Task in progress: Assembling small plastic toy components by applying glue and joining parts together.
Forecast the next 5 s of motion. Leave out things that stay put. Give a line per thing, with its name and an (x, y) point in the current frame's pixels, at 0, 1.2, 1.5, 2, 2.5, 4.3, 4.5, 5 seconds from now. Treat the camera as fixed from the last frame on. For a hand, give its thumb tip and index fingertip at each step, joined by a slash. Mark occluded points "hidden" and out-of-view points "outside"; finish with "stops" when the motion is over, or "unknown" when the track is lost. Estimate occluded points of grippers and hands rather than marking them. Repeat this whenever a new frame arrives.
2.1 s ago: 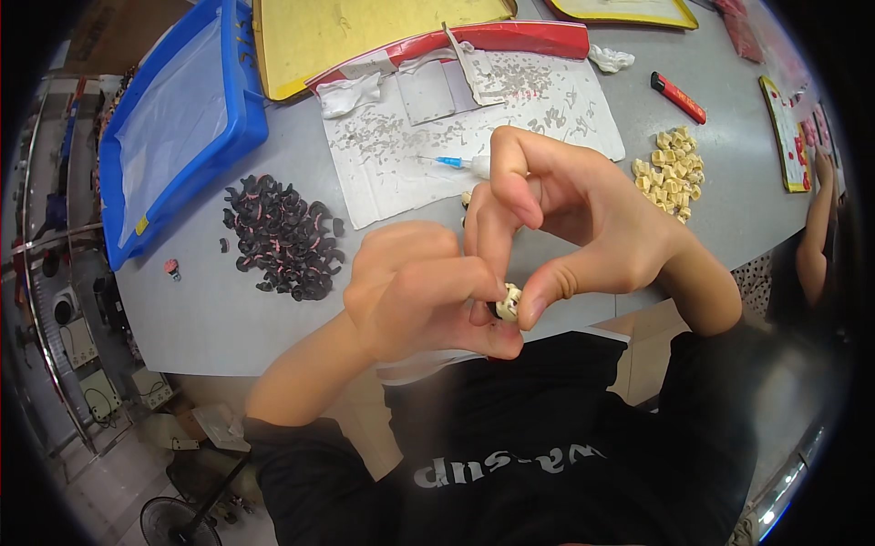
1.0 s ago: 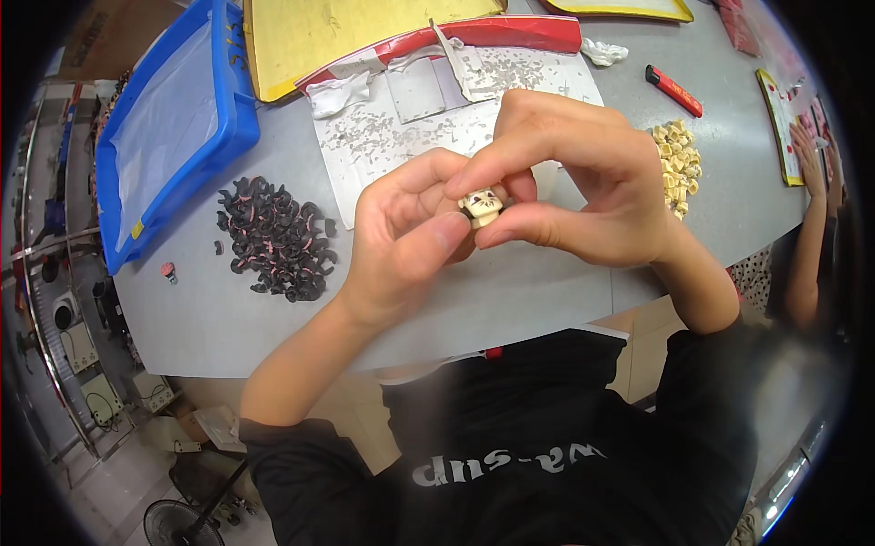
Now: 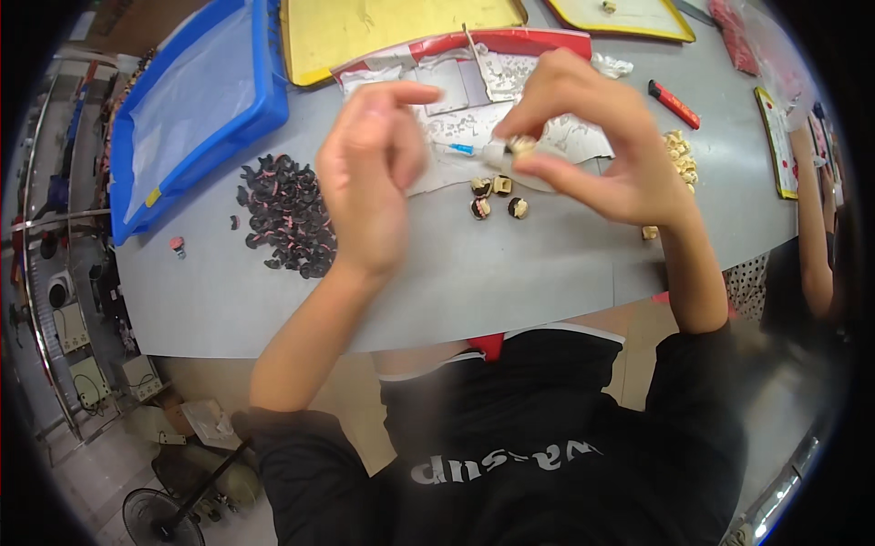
cream toy head with black hair attached: (521, 146) (494, 213) stops
glue bottle with blue needle tip: (500, 156) (519, 122) (522, 106) (528, 74) hidden (593, 26) outside (567, 11)
black C-shaped toy hair piece: (234, 221) (231, 239) (230, 243) (215, 243) hidden (467, 119) (451, 111) (470, 122)
left hand: (391, 105)/(439, 107) (239, 224)/(229, 219) (238, 244)/(233, 228) (214, 239)/(211, 223) (198, 237)/(194, 213) (477, 143)/(473, 112) (465, 130)/(455, 100) (486, 144)/(476, 111)
right hand: (528, 167)/(514, 137) (522, 146)/(529, 114) (521, 134)/(526, 100) (545, 79)/(512, 60) unknown

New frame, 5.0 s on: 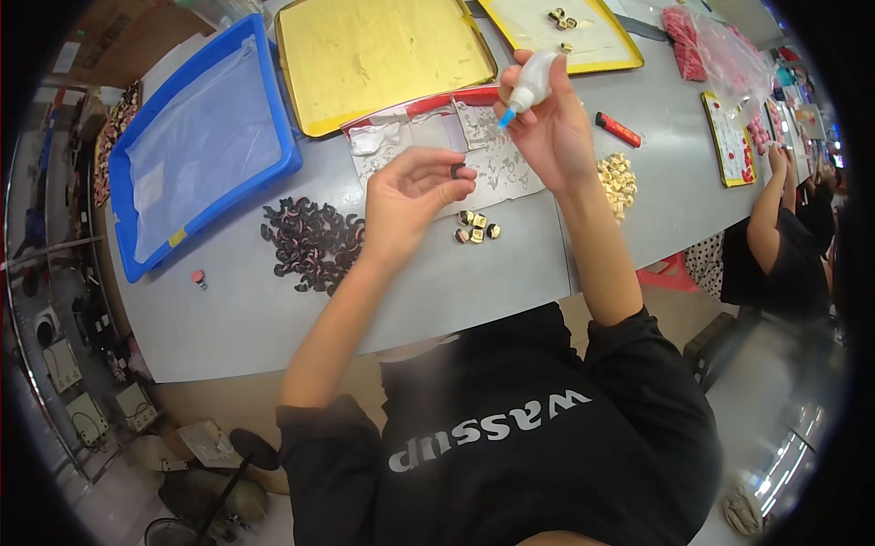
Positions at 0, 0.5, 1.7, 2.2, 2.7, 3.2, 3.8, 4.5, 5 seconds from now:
glue bottle with blue needle tip: (533, 81) (515, 97) (493, 114) (499, 114) (510, 117) (495, 116) (500, 115) stops
black C-shaped toy hair piece: (457, 171) (456, 199) (454, 198) (461, 199) (453, 200) stops
left hand: (469, 187)/(460, 160) (469, 217)/(460, 185) (472, 218)/(457, 188) (475, 218)/(465, 189) (470, 219)/(456, 192) stops
right hand: (566, 59)/(517, 56) (556, 72)/(500, 67) (514, 74)/(503, 82) (521, 76)/(516, 81) (527, 71)/(497, 94) (515, 78)/(508, 89) (519, 76)/(508, 87) (527, 76)/(509, 89) (528, 77)/(507, 87)

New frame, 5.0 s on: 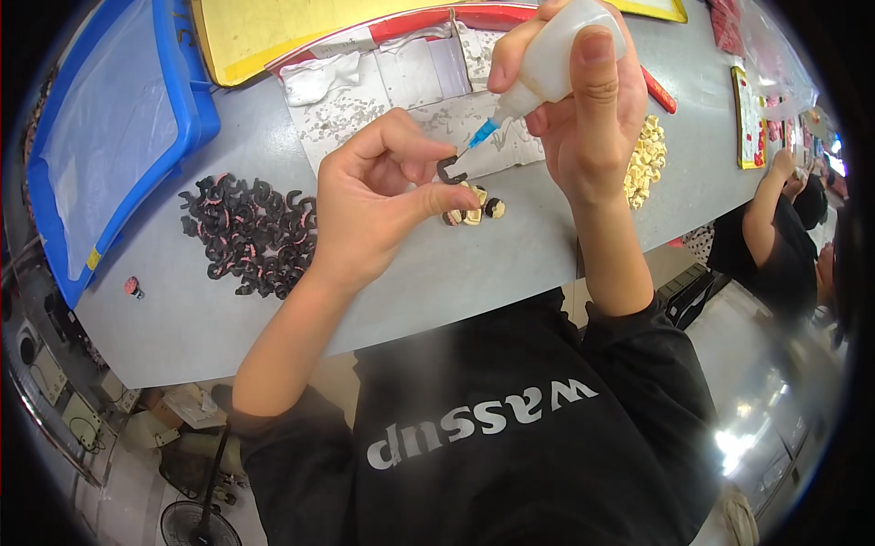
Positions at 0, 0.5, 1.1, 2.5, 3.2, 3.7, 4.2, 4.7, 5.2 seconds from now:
glue bottle with blue needle tip: (558, 59) (672, 28) (523, 95) stops
black C-shaped toy hair piece: (447, 171) (444, 160) (408, 129) (461, 181) (454, 180) (464, 189) (464, 193) (476, 203) (487, 220)
cream toy head piece: hidden hidden hidden (482, 182) (470, 180) (478, 188) (477, 191) (489, 199) (500, 220)
left hand: (473, 197)/(450, 161) (466, 188)/(444, 150) (436, 151)/(410, 116) (478, 212)/(466, 166) (477, 208)/(462, 169) (476, 212)/(468, 182) (478, 212)/(470, 182) (482, 223)/(487, 179) (492, 236)/(504, 195)
right hand: (617, 11)/(553, 13) (730, 88)/(681, 14) (623, 143)/(630, 131) (494, 197)/(502, 176) (484, 194)/(486, 168) (495, 191)/(493, 180) (495, 194)/(492, 182) (500, 210)/(491, 168) (516, 237)/(522, 150)

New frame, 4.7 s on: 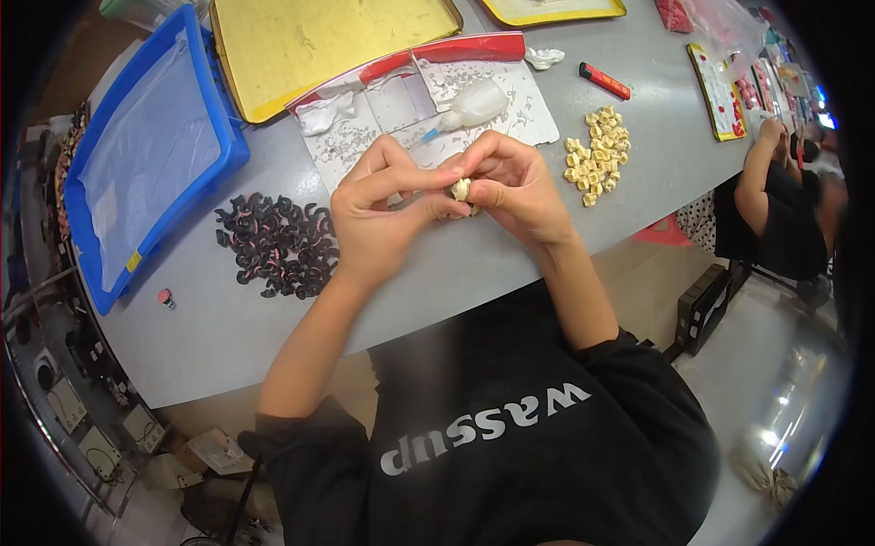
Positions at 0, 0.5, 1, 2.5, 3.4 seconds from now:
black C-shaped toy hair piece: (451, 192) (461, 203) (468, 215) (448, 218) (450, 208)
cream toy head piece: (461, 188) (472, 202) (479, 214) (457, 211) (460, 208)
left hand: (461, 211)/(454, 170) (471, 221)/(470, 180) (470, 231)/(464, 199) (447, 225)/(457, 187) (447, 220)/(466, 197)
right hand: (469, 193)/(461, 165) (481, 208)/(482, 147) (491, 220)/(487, 160) (457, 237)/(444, 194) (454, 233)/(451, 195)

